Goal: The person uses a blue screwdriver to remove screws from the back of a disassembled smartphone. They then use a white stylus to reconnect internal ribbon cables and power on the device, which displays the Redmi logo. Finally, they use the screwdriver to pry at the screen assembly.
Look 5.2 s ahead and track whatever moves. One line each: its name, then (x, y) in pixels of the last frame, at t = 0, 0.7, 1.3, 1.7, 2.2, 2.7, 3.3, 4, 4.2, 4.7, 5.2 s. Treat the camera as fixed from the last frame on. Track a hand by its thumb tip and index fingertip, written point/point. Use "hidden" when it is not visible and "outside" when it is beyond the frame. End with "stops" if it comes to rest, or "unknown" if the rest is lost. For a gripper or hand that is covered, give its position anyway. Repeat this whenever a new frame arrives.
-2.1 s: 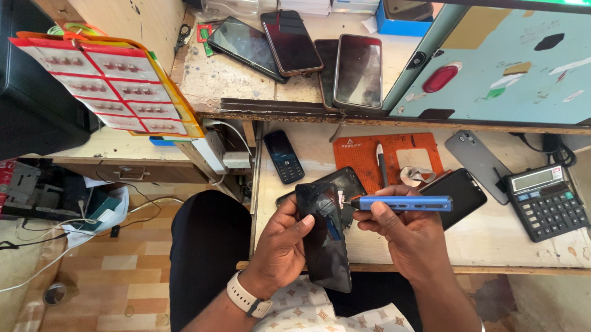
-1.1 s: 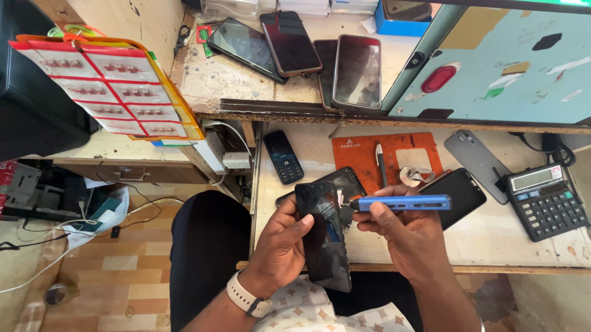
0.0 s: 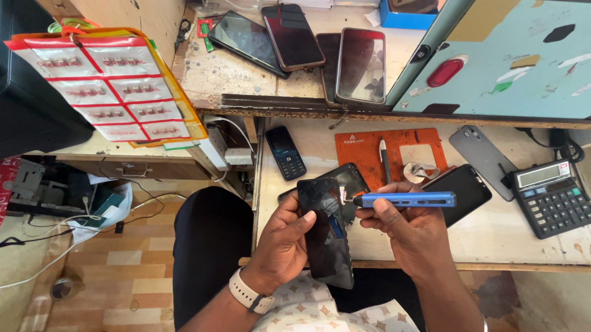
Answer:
blue pen-shaped screwdriver: (406, 199) (405, 200) (405, 200) (405, 203) (405, 207) (405, 210) (395, 182) (388, 176) stops

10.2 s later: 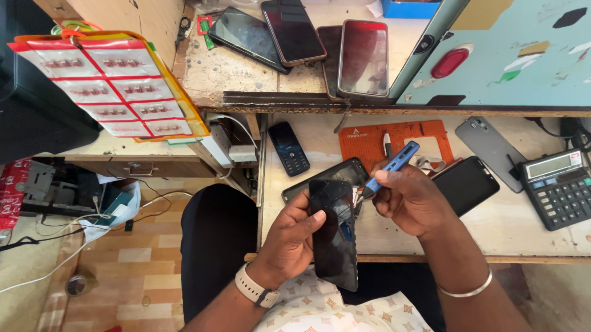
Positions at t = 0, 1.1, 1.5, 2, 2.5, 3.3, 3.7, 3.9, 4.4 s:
blue pen-shaped screwdriver: (391, 169) (391, 169) (389, 168) (423, 163) (387, 175) (394, 182) stops
disassembled black smartphone: (333, 234) (334, 235) (333, 234) (326, 235) (297, 240) (312, 259) (313, 264) (317, 265) (317, 266)
left hand: (323, 214)/(332, 189) (324, 213)/(334, 190) (323, 213)/(333, 190) (312, 206)/(325, 190) (286, 208)/(332, 195) (319, 228)/(346, 241) (321, 229)/(343, 248) (323, 229)/(343, 263) (323, 224)/(346, 261)
right hand: (381, 173)/(379, 181) (382, 174)/(377, 179) (381, 174)/(376, 179) (401, 169)/(400, 177) (380, 190)/(401, 175) (335, 234)/(324, 209) (333, 234)/(322, 212) (327, 229)/(321, 218) (340, 212)/(328, 215)

